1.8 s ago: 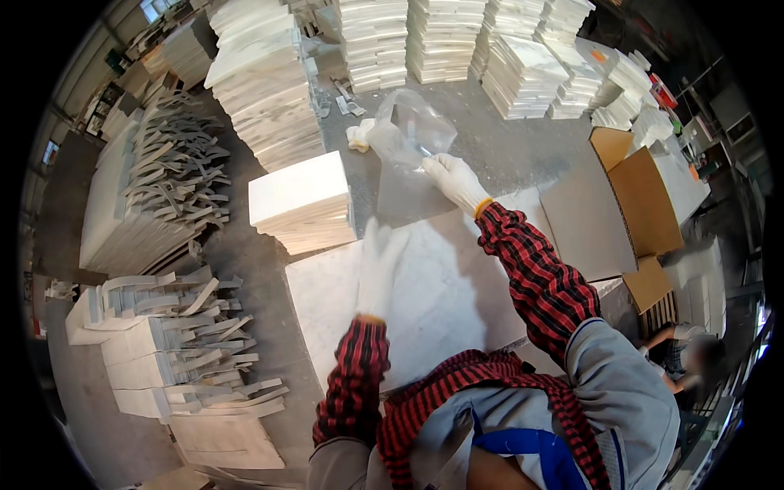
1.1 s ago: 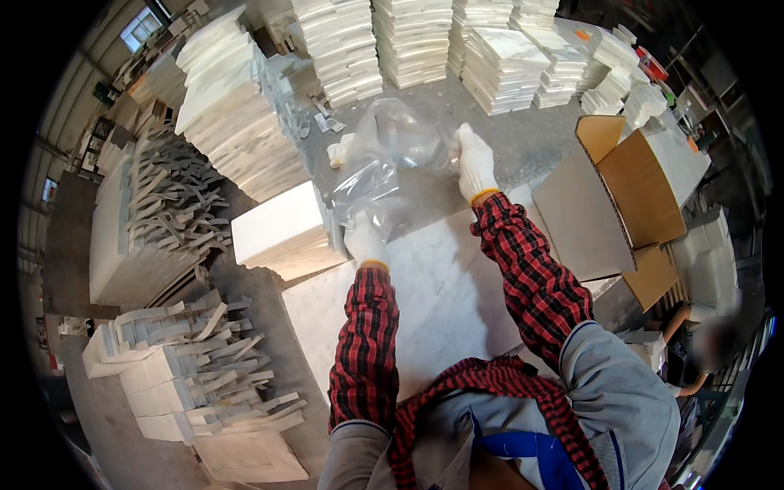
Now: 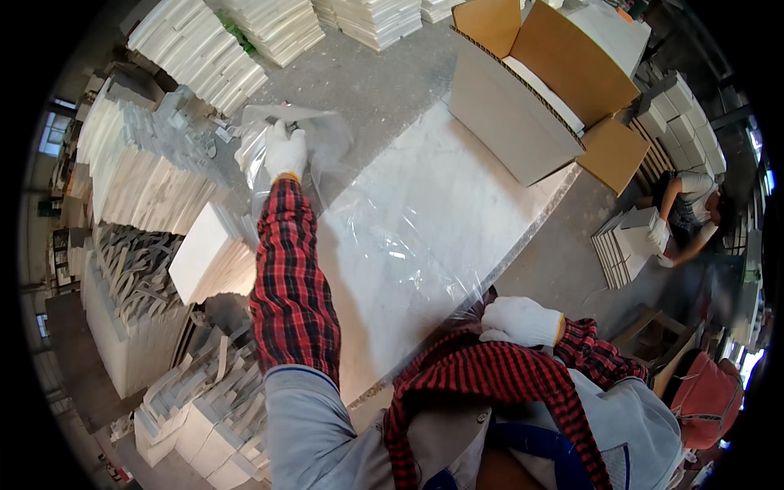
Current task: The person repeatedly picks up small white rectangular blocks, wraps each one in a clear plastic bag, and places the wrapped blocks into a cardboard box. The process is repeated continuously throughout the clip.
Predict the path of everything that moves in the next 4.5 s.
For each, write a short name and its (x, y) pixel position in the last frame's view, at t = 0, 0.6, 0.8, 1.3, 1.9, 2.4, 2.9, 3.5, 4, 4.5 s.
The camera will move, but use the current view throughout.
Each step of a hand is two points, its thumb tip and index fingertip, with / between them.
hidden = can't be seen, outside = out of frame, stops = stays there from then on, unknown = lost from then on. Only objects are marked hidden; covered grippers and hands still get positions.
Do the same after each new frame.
clear plastic wrapping sheet: (386, 239) (431, 260) (430, 273) (432, 300) (387, 269) (371, 271) (376, 286) (386, 285) (375, 283) (384, 267)
left hand: (297, 129)/(286, 118) (344, 212)/(333, 204) (356, 244)/(359, 240) (373, 296)/(376, 296) (344, 266)/(343, 267) (410, 349)/(403, 348) (455, 344)/(448, 343) (454, 329)/(449, 327) (406, 352)/(399, 336) (351, 266)/(335, 264)
right hand: (483, 339)/(489, 331) (513, 339)/(519, 327) (501, 340)/(505, 327) (480, 306)/(468, 278) (387, 225)/(385, 195) (390, 313)/(365, 293) (393, 318)/(368, 298) (413, 328)/(380, 306) (385, 281)/(368, 243) (372, 227)/(370, 190)

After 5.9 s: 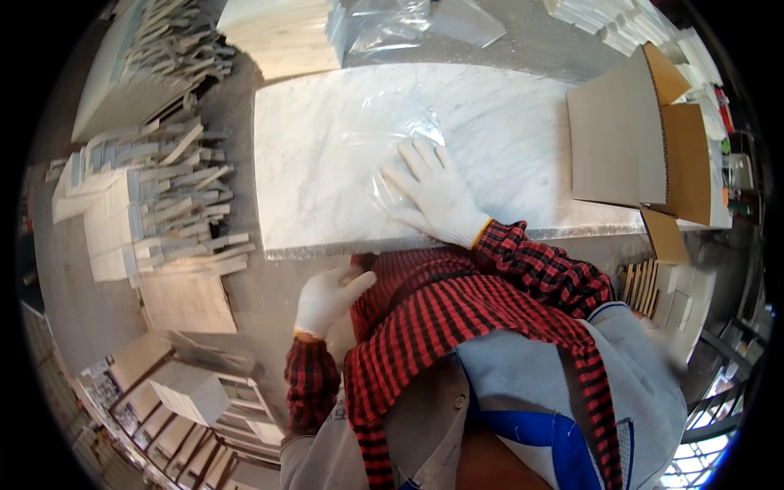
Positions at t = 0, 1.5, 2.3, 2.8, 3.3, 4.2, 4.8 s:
clear plastic wrapping sheet: (392, 153) (381, 142) (411, 159) (406, 137) (407, 139) (403, 194) (417, 189)
white marble tile: (260, 10) (260, 10) (345, 26) (397, 179) (395, 178) (396, 177) (406, 178)
left hand: (373, 274)/(357, 266) (412, 171)/(416, 141) (386, 150)/(396, 123) (373, 128)/(376, 80) (377, 129)/(374, 117) (403, 178)/(412, 150) (428, 200)/(425, 165)
right hand: (395, 216)/(389, 170) (407, 102)/(412, 64) (344, 70)/outside (390, 207)/(379, 161) (388, 211)/(378, 162) (435, 217)/(436, 219) (277, 34)/outside

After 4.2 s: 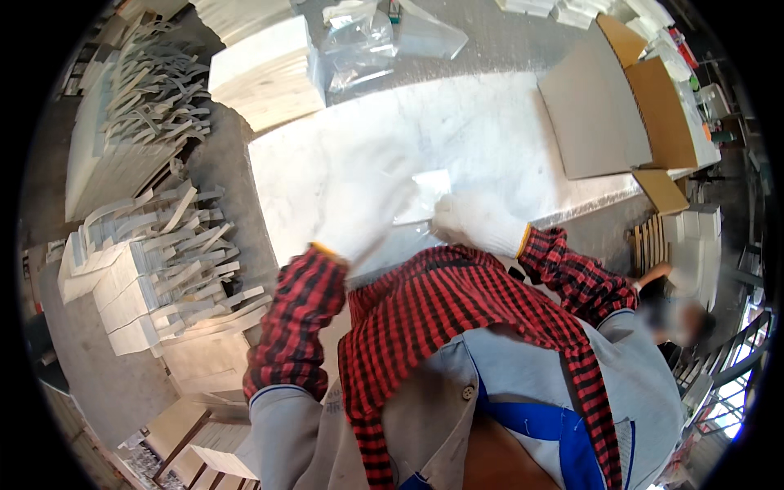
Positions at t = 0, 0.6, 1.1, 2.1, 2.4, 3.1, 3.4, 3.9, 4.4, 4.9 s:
clear plastic wrapping sheet: (414, 214) (425, 207) (419, 211) (415, 241) (415, 241) (433, 272) (394, 163) (405, 167) (398, 160) (394, 153)
white marble tile: (404, 200) (413, 199) (407, 200) (403, 220) (411, 223) hidden hidden hidden hidden hidden
white marble tile: (257, 51) (256, 57) (381, 137) (398, 195) (406, 202) stops
left hand: (411, 199)/(414, 171) (437, 215)/(428, 183) (438, 231)/(440, 208) (376, 209)/(336, 178) (364, 205)/(337, 178) (397, 220)/(409, 178) (380, 216)/(371, 176) (372, 173)/(368, 171) (364, 170)/(360, 163) (361, 171)/(355, 161)
right hand: (447, 230)/(448, 231) (264, 83)/(244, 50) (382, 188)/(362, 125) (465, 178)/(447, 178) (490, 232)/(475, 242) (457, 297)/(429, 280) (407, 77)/(379, 80) (448, 135)/(455, 121) (428, 152)/(435, 130) (425, 163)/(433, 135)

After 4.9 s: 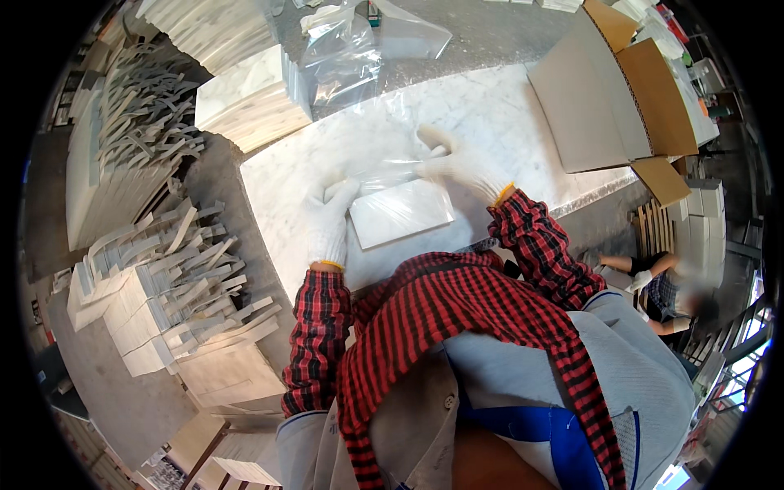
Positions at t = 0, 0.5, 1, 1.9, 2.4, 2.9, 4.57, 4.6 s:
clear plastic wrapping sheet: (386, 159) (379, 156) (375, 155) (382, 141) (382, 141) (382, 141) (406, 236) (408, 238)
white marble tile with beige mottling: (238, 85) (238, 85) (238, 85) (404, 196) (397, 209) (399, 211) (405, 209) (405, 209)
left hand: (353, 184)/(346, 173) (334, 182)/(320, 165) (375, 195)/(382, 187) (367, 181)/(385, 169) (361, 188)/(373, 169) (394, 233)/(369, 165) (382, 271)/(388, 241) (386, 263)/(386, 229)
right hand: (417, 169)/(424, 137) (420, 169)/(418, 143) (320, 112)/(307, 48) (416, 216)/(369, 168) (407, 242)/(373, 200) (429, 227)/(409, 162) (439, 263)/(429, 253) (438, 265)/(428, 255)

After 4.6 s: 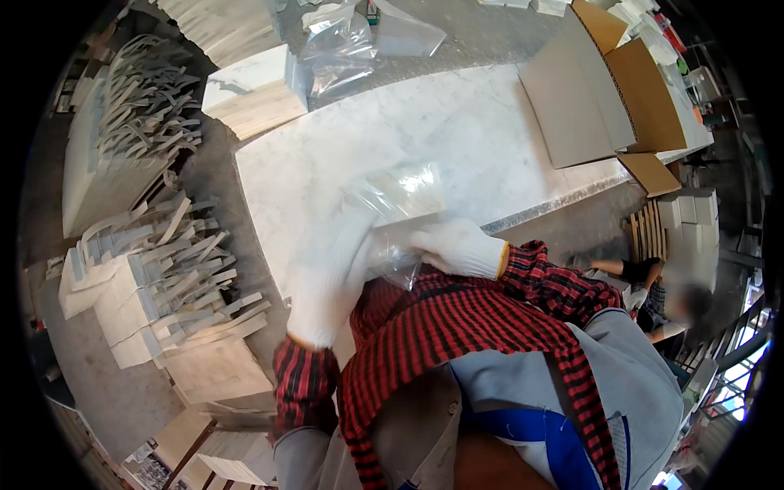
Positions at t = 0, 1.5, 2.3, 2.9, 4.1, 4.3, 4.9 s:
clear plastic wrapping sheet: (394, 227) (405, 234) (404, 242) (374, 139) (374, 137) (405, 192) (394, 229)
left hand: (371, 248)/(371, 213) (359, 235)/(333, 174) (359, 252)/(363, 197) (346, 129)/(351, 130) (340, 146)/(350, 140) (344, 231)/(355, 215) (366, 254)/(365, 228)
right hand: (425, 256)/(414, 246) (442, 211)/(448, 201) (451, 223)/(448, 235) (403, 150)/(414, 124) (421, 128)/(402, 88) (459, 222)/(427, 197) (424, 278)/(412, 278)

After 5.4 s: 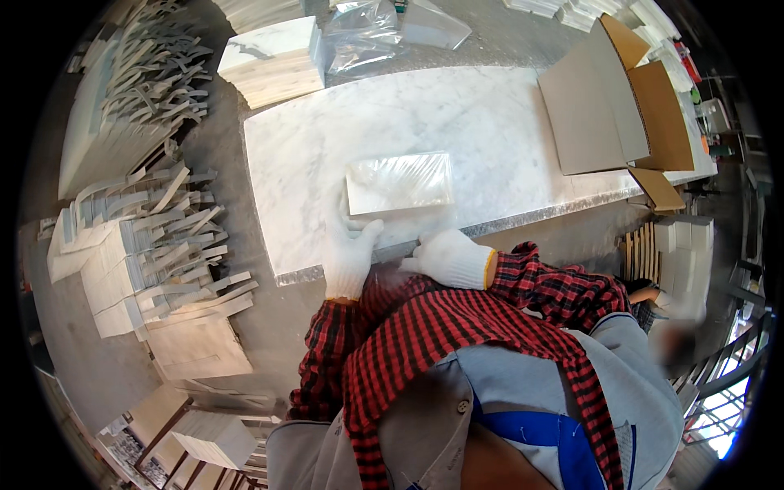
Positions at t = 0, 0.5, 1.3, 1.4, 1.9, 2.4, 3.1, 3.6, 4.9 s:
clear plastic wrapping sheet: (398, 214) (391, 216) (402, 184) (406, 185) (412, 181) (403, 179) (381, 229) (410, 216) (398, 152)
white marble tile with dark gray vein: (267, 44) (267, 44) (267, 44) (267, 44) (265, 50) (284, 20) (406, 188) (405, 178) (405, 178)
left hand: (378, 226)/(339, 191) (375, 228)/(341, 183) (413, 213)/(389, 139) (412, 208)/(395, 148) (410, 204)/(399, 149) (393, 194)/(373, 144) (390, 217)/(368, 134) (386, 210)/(374, 142) (351, 143)/(358, 146)
right hand: (421, 265)/(411, 264) (434, 214)/(410, 174) (424, 202)/(403, 163) (428, 196)/(406, 154) (255, 70)/(263, 44) (289, 49)/(282, 1) (404, 210)/(377, 156) (442, 196)/(471, 151) (441, 112)/(450, 104)

